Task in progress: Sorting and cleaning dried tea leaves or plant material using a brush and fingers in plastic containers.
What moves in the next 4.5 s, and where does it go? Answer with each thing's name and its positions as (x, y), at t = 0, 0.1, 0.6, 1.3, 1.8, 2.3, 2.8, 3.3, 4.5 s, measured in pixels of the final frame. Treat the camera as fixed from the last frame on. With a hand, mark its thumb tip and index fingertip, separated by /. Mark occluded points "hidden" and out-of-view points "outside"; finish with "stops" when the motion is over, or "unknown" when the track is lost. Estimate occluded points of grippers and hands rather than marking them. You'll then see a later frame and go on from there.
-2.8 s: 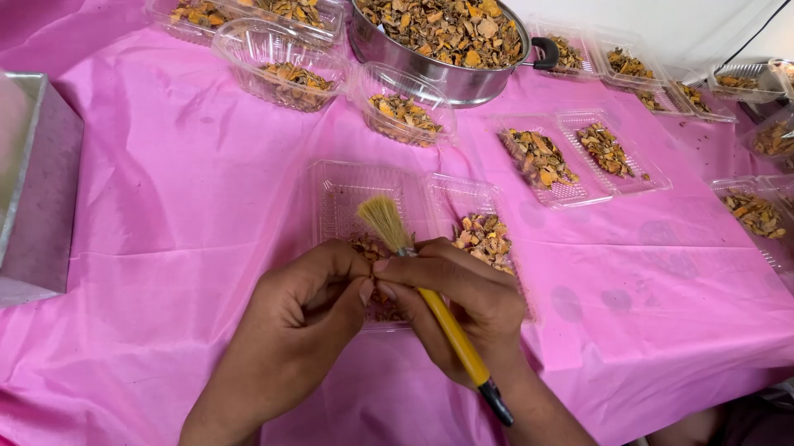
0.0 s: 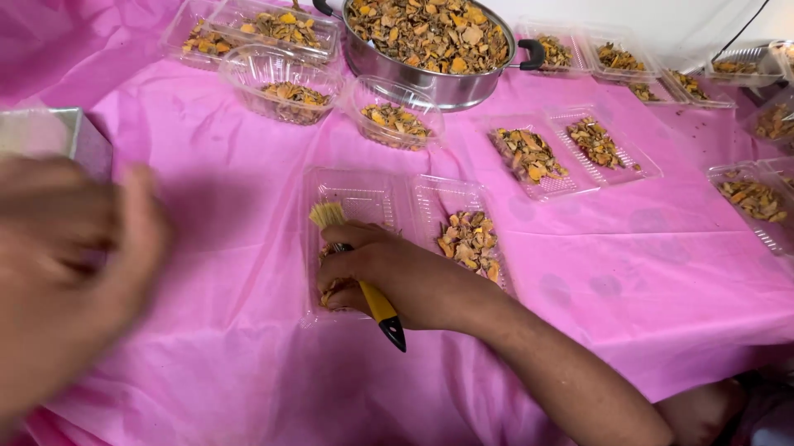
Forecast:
yellow-handled paintbrush: (360, 275) (357, 276) (463, 246) (425, 264) (431, 325) (441, 308) (435, 315) (422, 281) (424, 302)
small orange dried plant slice: hidden hidden hidden (361, 261) (350, 245) (350, 241) (346, 241) (366, 263) (378, 292)
left hand: (161, 171)/(96, 282) (227, 215)/(179, 293) (407, 248)/(404, 258) (366, 284)/(357, 292) (351, 264)/(338, 272) (342, 268)/(335, 276) (338, 253)/(332, 269) (360, 271)/(357, 285) (369, 306)/(368, 318)
right hand: (318, 302)/(332, 306) (321, 304)/(328, 308) (408, 245)/(400, 241) (360, 260)/(367, 267) (395, 299)/(398, 287) (417, 299)/(450, 251) (409, 297)/(413, 282) (386, 272)/(385, 256) (387, 293)/(385, 291)

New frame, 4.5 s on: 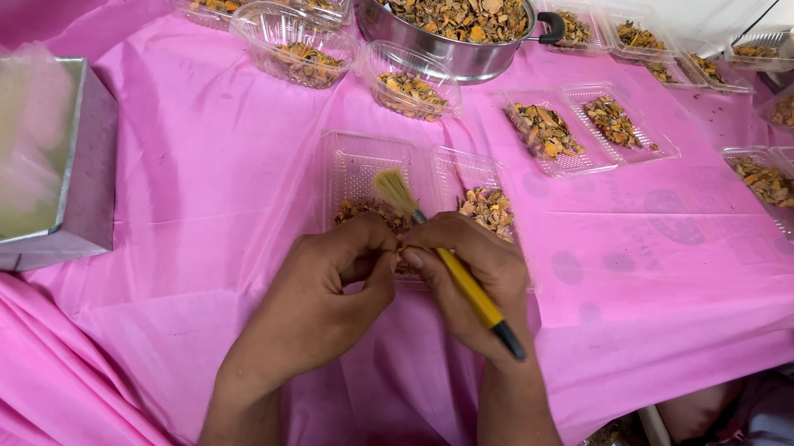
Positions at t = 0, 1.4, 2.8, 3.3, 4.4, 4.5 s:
yellow-handled paintbrush: (448, 261) (530, 206) (404, 186) (403, 197) (466, 250) (440, 268)
small orange dried plant slice: (399, 251) (492, 189) hidden hidden hidden hidden
left hand: (389, 266)/(388, 278) (336, 222)/(352, 202) (334, 240)/(343, 226) (330, 235)/(342, 236) (355, 231)/(359, 242) (359, 223)/(345, 248)
right hand: (410, 251)/(406, 250) (498, 191)/(494, 196) (382, 204)/(368, 202) (390, 214)/(388, 220) (437, 240)/(447, 201) (411, 259)/(408, 221)

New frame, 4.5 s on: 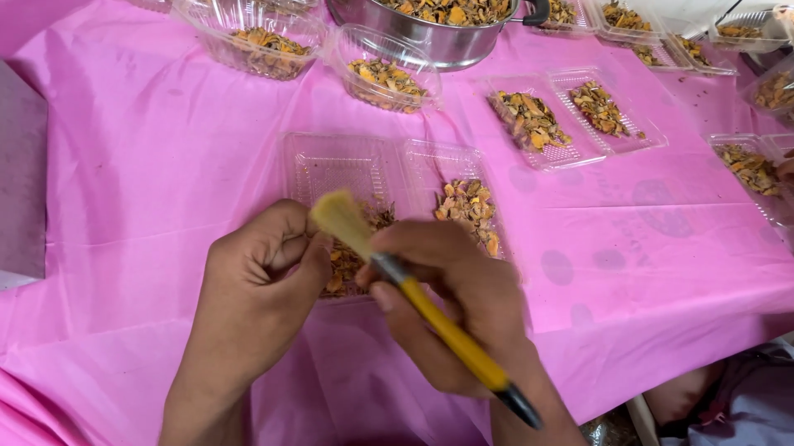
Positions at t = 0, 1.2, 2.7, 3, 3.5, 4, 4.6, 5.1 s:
yellow-handled paintbrush: (418, 299) (395, 301) (411, 299) (386, 260) (407, 261) (447, 256) (420, 310) (416, 308)
small brown dried plant piece: (318, 230) (302, 228) (307, 220) (323, 236) (347, 250) (337, 239) (324, 226) (315, 232)
left hand: (328, 240)/(313, 271) (319, 239)/(328, 246) (303, 230)/(312, 248) (321, 248)/(327, 262) (338, 262)/(348, 265) (334, 250)/(324, 275) (326, 240)/(319, 264) (323, 241)/(338, 246)
right hand: (385, 290)/(379, 246) (366, 289)/(357, 262) (379, 276)/(369, 267) (351, 248)/(342, 243) (365, 252)/(359, 241) (415, 232)/(416, 207) (388, 291)/(374, 277) (385, 292)/(374, 271)

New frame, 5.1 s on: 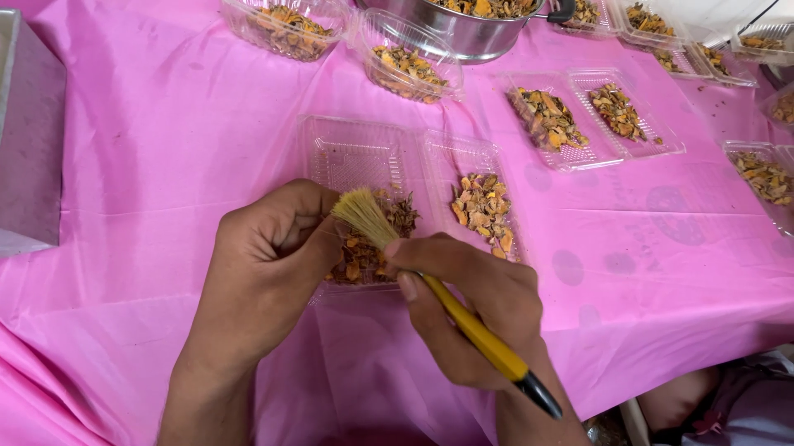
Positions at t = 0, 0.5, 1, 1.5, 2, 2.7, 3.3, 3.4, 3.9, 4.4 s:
yellow-handled paintbrush: (440, 295) (516, 212) (510, 184) (444, 205) (439, 184) (434, 204) (435, 260) (433, 262) (503, 302) (491, 306)
small brown dried plant piece: (339, 213) (451, 190) (465, 182) hidden hidden hidden hidden hidden hidden hidden
round orange dried plant slice: hidden hidden hidden hidden hidden hidden (379, 234) (376, 232) (363, 226) (357, 217)
left hand: (346, 222)/(361, 229) (343, 220)/(355, 208) (323, 226)/(334, 216) (320, 227)/(331, 215) (320, 224)/(335, 210) (317, 220)/(333, 210) (374, 248)/(386, 255) (375, 246)/(379, 260) (349, 252)/(345, 258) (343, 241)/(339, 253)
right hand: (410, 277)/(400, 255) (459, 193)/(463, 189) (468, 180)/(477, 186) (401, 242)/(401, 224) (394, 207)/(400, 196) (399, 214)/(408, 217) (389, 256)/(392, 239) (396, 257)/(393, 242) (475, 282)/(474, 257) (453, 267)/(434, 270)

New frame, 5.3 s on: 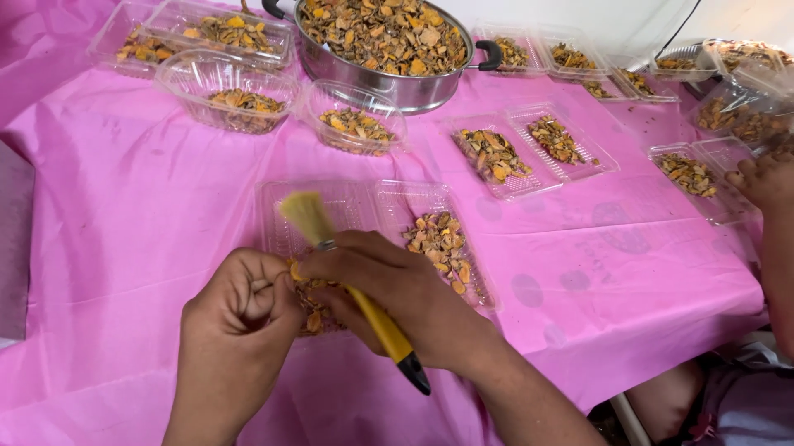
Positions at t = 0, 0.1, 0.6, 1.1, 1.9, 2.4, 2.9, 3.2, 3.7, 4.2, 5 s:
yellow-handled paintbrush: (354, 287) (346, 285) (375, 281) (419, 312) (416, 302) (390, 329) (377, 283) (421, 248) (418, 272) (392, 243) (385, 263)
round orange dried plant slice: (295, 270) (291, 276) (317, 287) (308, 267) (303, 267) (288, 271) (302, 267) (366, 234) hidden hidden hidden
left hand: (296, 285)/(292, 300) (292, 284)/(291, 299) (318, 301)/(324, 285) (302, 282)/(305, 300) (297, 285)/(298, 302) (290, 279)/(300, 287) (297, 282)/(299, 292) (283, 277)/(290, 266) (284, 282)/(293, 266) (285, 282)/(292, 283) (315, 297)/(332, 274)
right hand: (326, 291)/(305, 273) (313, 291)/(295, 284) (334, 289)/(325, 279) (394, 298)/(404, 253) (371, 279)/(368, 281) (361, 315)/(344, 309) (331, 274)/(319, 256) (372, 233)/(370, 232) (392, 274)/(364, 278) (354, 269)/(363, 266) (329, 275)/(321, 252)

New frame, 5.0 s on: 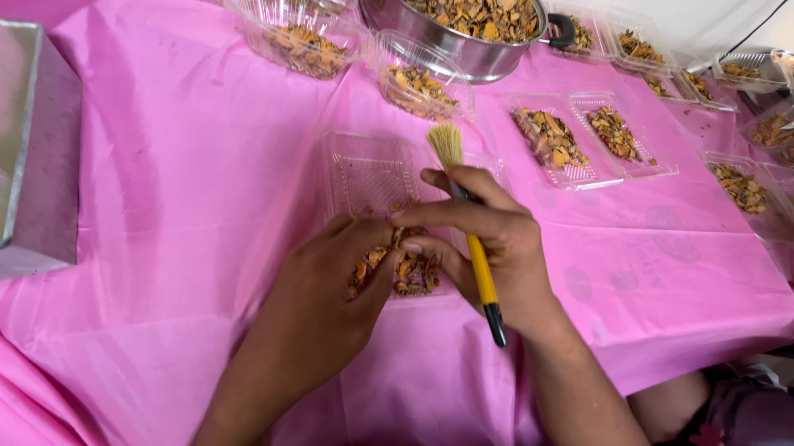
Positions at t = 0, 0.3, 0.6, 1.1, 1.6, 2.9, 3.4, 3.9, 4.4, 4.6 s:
yellow-handled paintbrush: (473, 235) (491, 237) (489, 249) (507, 265) (505, 304) (471, 274) (485, 272) (577, 292) (526, 253) (558, 264)
thin curled dried plant piece: hidden hidden (414, 243) (398, 245) (392, 239) (414, 257) (424, 254) (397, 263) (396, 258) (395, 265)
left hand: (392, 262)/(409, 240) (394, 257)/(400, 253) (408, 263)/(417, 243) (393, 263)/(392, 272) (386, 259)/(382, 273) (400, 270)/(413, 271) (403, 279)/(420, 285) (388, 280)/(391, 287) (386, 276)/(386, 290) (383, 280)/(378, 295)
right hand: (408, 241)/(404, 216) (429, 231)/(426, 218) (425, 243)/(425, 230) (461, 237)/(445, 229) (476, 301)/(477, 271) (415, 271)/(422, 263) (438, 251)/(436, 239) (554, 307)/(543, 246) (490, 260)/(479, 233) (546, 275)/(528, 243)

